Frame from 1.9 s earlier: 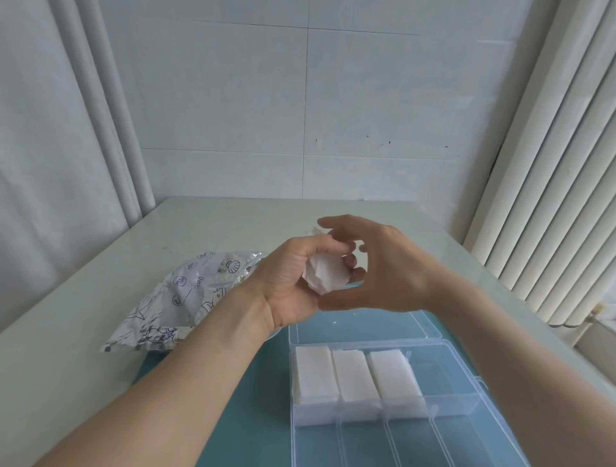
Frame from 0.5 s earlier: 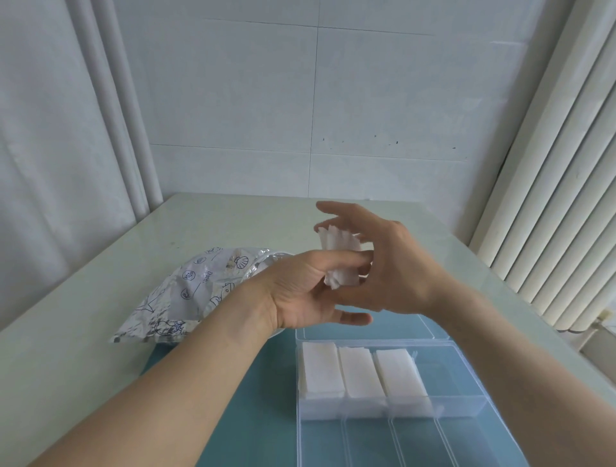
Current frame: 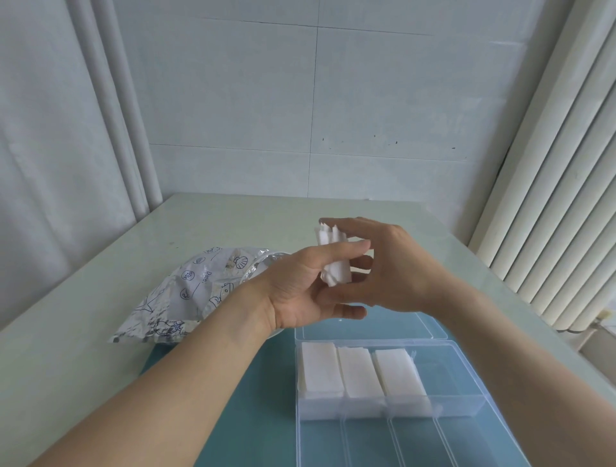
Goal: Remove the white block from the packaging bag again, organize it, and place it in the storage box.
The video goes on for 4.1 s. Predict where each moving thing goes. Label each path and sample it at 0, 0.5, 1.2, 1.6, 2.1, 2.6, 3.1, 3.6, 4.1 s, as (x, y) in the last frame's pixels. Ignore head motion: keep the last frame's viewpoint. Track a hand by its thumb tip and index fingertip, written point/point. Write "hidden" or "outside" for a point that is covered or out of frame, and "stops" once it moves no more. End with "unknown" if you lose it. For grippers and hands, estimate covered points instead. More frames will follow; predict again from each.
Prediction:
stack of white cotton pads: (334, 255) (330, 253) (325, 252) (334, 246) (342, 250) (344, 251) (335, 245) (332, 256) (351, 263)
left hand: (373, 248)/(383, 261) (374, 268)/(371, 261) (361, 250)/(359, 250) (369, 274)/(364, 265) (368, 254)/(376, 258) (381, 262)/(383, 272) (349, 233)/(367, 252) (364, 234)/(371, 252) (381, 268)/(385, 258)
right hand: (325, 298)/(320, 219) (325, 298)/(322, 228) (328, 286)/(331, 220) (338, 244)/(341, 230) (371, 237)/(363, 230) (355, 236)/(365, 233) (373, 232)/(371, 221) (341, 266)/(333, 207) (329, 304)/(335, 255)

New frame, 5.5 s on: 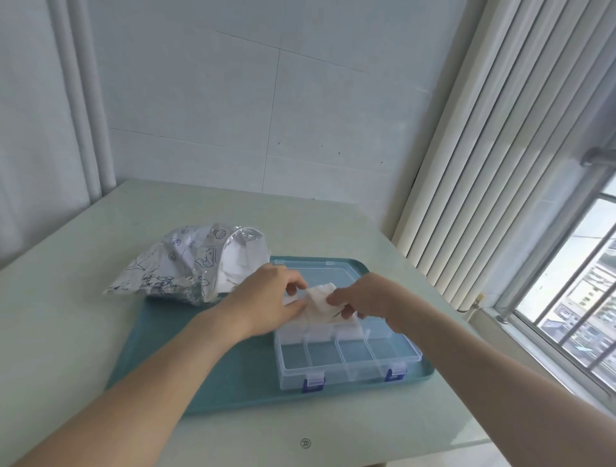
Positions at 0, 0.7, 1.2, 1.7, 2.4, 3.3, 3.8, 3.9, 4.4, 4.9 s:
loose bunch of white cotton pads: hidden hidden hidden (224, 264) (235, 262) (264, 255) (310, 238) (316, 238) (305, 239) (304, 229)
printed foil packaging bag: (194, 264) (194, 264) (194, 264) (181, 271) (179, 267) (183, 264) stops
left hand: (309, 296)/(309, 283) (307, 306)/(305, 301) (229, 247)/(214, 240) (185, 246)/(197, 237) (184, 231)/(195, 230) (248, 257)/(251, 228) (314, 227)/(302, 218) (318, 226)/(306, 224) (312, 237)/(302, 235) (303, 229)/(296, 224)
right hand: (329, 298)/(338, 311) (310, 311)/(315, 299) (260, 257)/(258, 246) (223, 282)/(228, 258) (243, 249)/(236, 252) (274, 249)/(271, 247) (318, 236)/(312, 234) (322, 231)/(313, 230) (314, 247)/(308, 234) (327, 243)/(323, 230)

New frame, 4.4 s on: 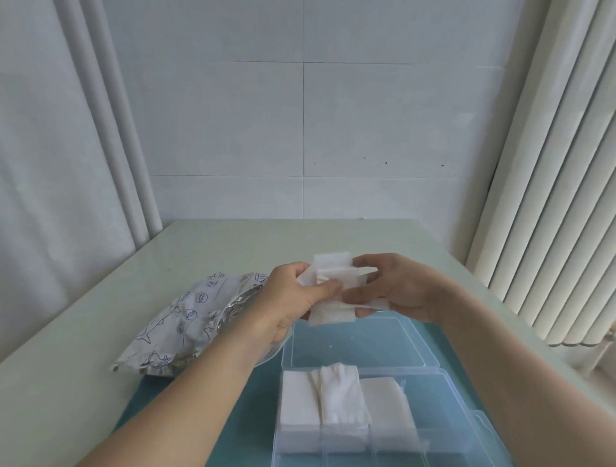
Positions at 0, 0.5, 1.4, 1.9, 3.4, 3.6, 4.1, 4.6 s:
loose bunch of white cotton pads: (334, 287) (332, 272) (338, 266) (358, 290) (358, 285) (354, 288) (337, 298) (319, 299)
single white cotton pad: hidden hidden hidden (402, 307) (394, 310) (391, 314) (373, 322) (363, 344)
left hand: (342, 284)/(330, 280) (330, 273)/(323, 265) (341, 272)/(342, 263) (334, 282)/(337, 284) (345, 295)/(353, 287) (343, 289)/(358, 286) (337, 269)/(352, 283) (324, 287)/(323, 276)
right hand: (345, 299)/(337, 280) (363, 292)/(359, 272) (340, 260)/(348, 258) (364, 288)/(361, 276) (363, 274)/(348, 273) (359, 276)/(344, 273) (340, 278)/(343, 275) (370, 279)/(371, 262)

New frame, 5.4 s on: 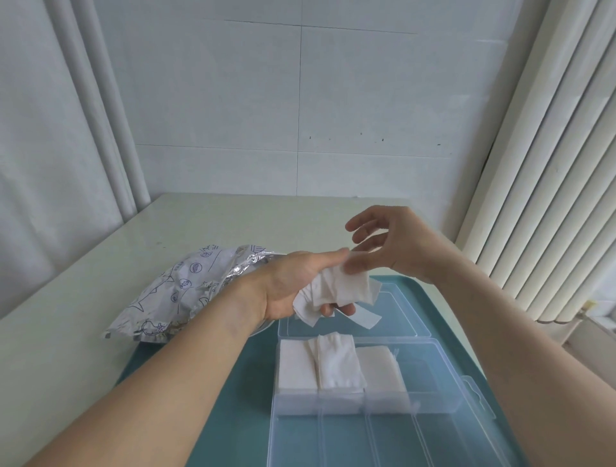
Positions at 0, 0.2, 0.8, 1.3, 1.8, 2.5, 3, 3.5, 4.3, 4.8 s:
loose bunch of white cotton pads: (337, 288) (337, 285) (329, 284) (327, 255) (328, 256) (333, 262) (333, 277) (340, 260) (334, 244) (343, 258)
left hand: (349, 250)/(363, 283) (337, 248)/(352, 281) (325, 238)/(352, 277) (307, 234)/(327, 250) (307, 227)/(332, 234) (312, 233)/(336, 247) (325, 243)/(334, 263) (315, 236)/(337, 253) (301, 223)/(327, 228) (321, 232)/(344, 245)
right hand: (349, 272)/(350, 234) (359, 263)/(349, 238) (340, 277)/(329, 252) (358, 230)/(361, 229) (334, 252)/(339, 244) (336, 259)/(332, 245) (341, 272)/(348, 262) (362, 244)/(354, 234) (349, 243)/(354, 230) (355, 250)/(354, 233)

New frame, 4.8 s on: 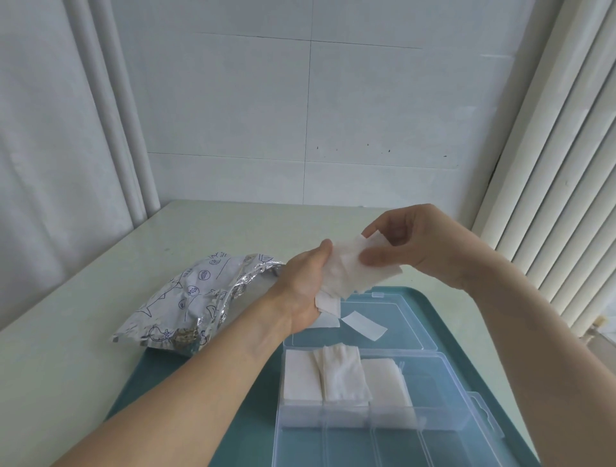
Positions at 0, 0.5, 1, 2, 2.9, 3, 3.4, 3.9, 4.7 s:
loose bunch of white cotton pads: (349, 269) (341, 270) (335, 280) (325, 296) (329, 270) (332, 270) (330, 262) (332, 270) (336, 267)
left hand: (328, 243)/(351, 255) (354, 254)/(364, 256) (344, 260)/(354, 263) (344, 264)/(349, 264) (352, 257)/(360, 257) (355, 258)/(357, 256) (363, 261)/(366, 255) (364, 263)/(360, 259) (368, 267)/(371, 269)
right hand: (362, 261)/(361, 244) (340, 269)/(353, 239) (392, 231)/(387, 230) (322, 345)/(308, 223) (317, 300)/(313, 243) (319, 307)/(316, 245) (326, 310)/(319, 243) (322, 309)/(319, 236) (329, 295)/(322, 245)

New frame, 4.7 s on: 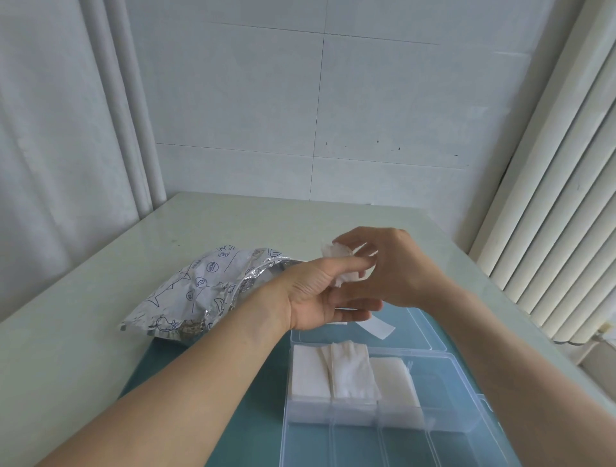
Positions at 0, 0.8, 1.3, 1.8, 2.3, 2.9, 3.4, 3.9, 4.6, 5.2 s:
loose bunch of white cotton pads: (346, 264) (340, 257) (345, 269) (345, 267) (351, 270) (354, 273) (355, 269) (345, 271) (362, 270) (404, 300)
left hand: (380, 265)/(382, 267) (375, 268)/(378, 273) (374, 262)/(376, 259) (347, 249)/(367, 254) (345, 244)/(375, 262) (358, 261)/(379, 270) (353, 244)/(377, 263) (371, 259)/(376, 254) (404, 262)/(403, 264) (424, 250)/(445, 276)
right hand: (338, 292)/(332, 241) (338, 285)/(326, 228) (330, 306)/(329, 236) (346, 293)/(345, 241) (359, 267)/(357, 257) (356, 274)/(357, 243) (363, 269)/(368, 261) (339, 318)/(324, 231) (356, 325)/(357, 238) (409, 306)/(395, 314)

